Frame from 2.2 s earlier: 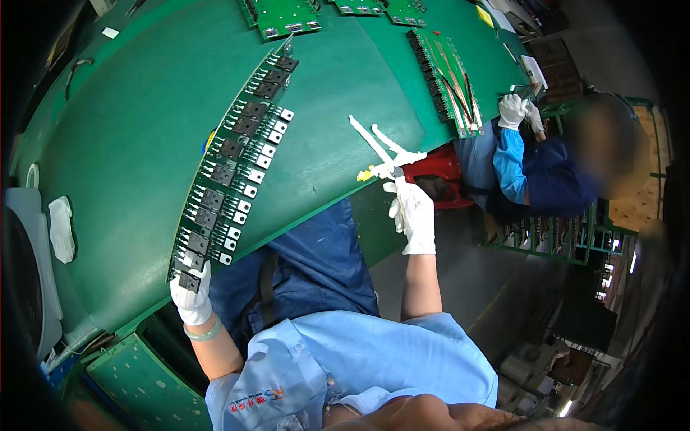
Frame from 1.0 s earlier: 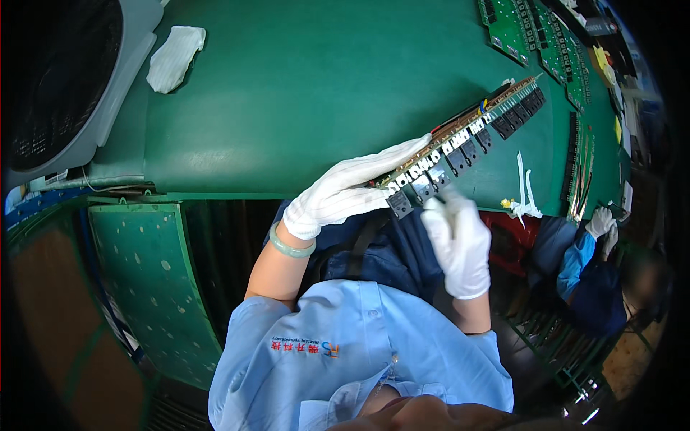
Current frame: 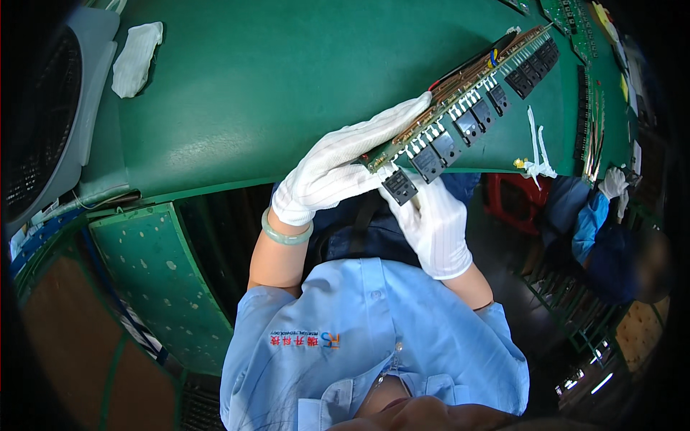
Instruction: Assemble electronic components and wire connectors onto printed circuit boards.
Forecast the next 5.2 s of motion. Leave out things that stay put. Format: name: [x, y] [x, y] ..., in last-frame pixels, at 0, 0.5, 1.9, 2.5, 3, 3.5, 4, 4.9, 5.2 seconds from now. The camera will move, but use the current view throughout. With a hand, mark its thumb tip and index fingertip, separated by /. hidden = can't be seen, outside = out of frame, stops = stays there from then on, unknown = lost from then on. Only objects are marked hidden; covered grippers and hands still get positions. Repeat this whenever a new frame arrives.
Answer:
small flat metal strip tool: [422, 171] [408, 178] [395, 174] [419, 177] [437, 180] [351, 289] [451, 154] [429, 172] [429, 175]
right hand: [393, 194]/[404, 184] [391, 193]/[407, 183] [406, 183]/[417, 174] [409, 178]/[419, 165] [445, 189]/[440, 158] [359, 258]/[343, 238] [440, 162]/[448, 138] [412, 163]/[422, 159] [408, 166]/[418, 160]

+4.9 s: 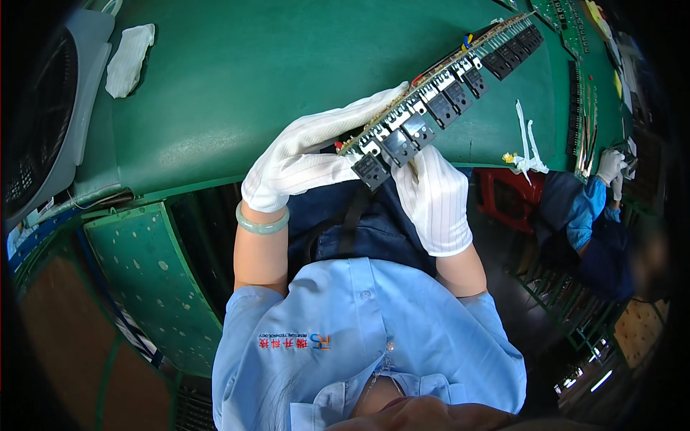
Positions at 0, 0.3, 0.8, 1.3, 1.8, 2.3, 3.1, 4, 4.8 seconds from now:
green circuit board with rows of transistors: [442, 95] [443, 97] [438, 96] [449, 98] [456, 97] [426, 76] [361, 118] [348, 106] [402, 85]
small flat metal strip tool: [413, 167] [414, 170] [415, 176] [416, 181] [388, 171] [365, 164] [401, 184] [400, 186] [440, 177]
left hand: [351, 174]/[386, 102] [359, 179]/[387, 99] [345, 164]/[372, 107] [362, 180]/[392, 103] [379, 172]/[404, 104] [346, 147]/[350, 104] [198, 152]/[261, 103] [210, 136]/[216, 112] [384, 186]/[376, 140]
right hand: [396, 159]/[406, 154] [392, 161]/[403, 155] [389, 164]/[398, 155] [398, 170]/[406, 163] [383, 189]/[387, 184] [364, 214]/[367, 210] [403, 195]/[400, 181] [400, 198]/[397, 180] [418, 193]/[438, 147]

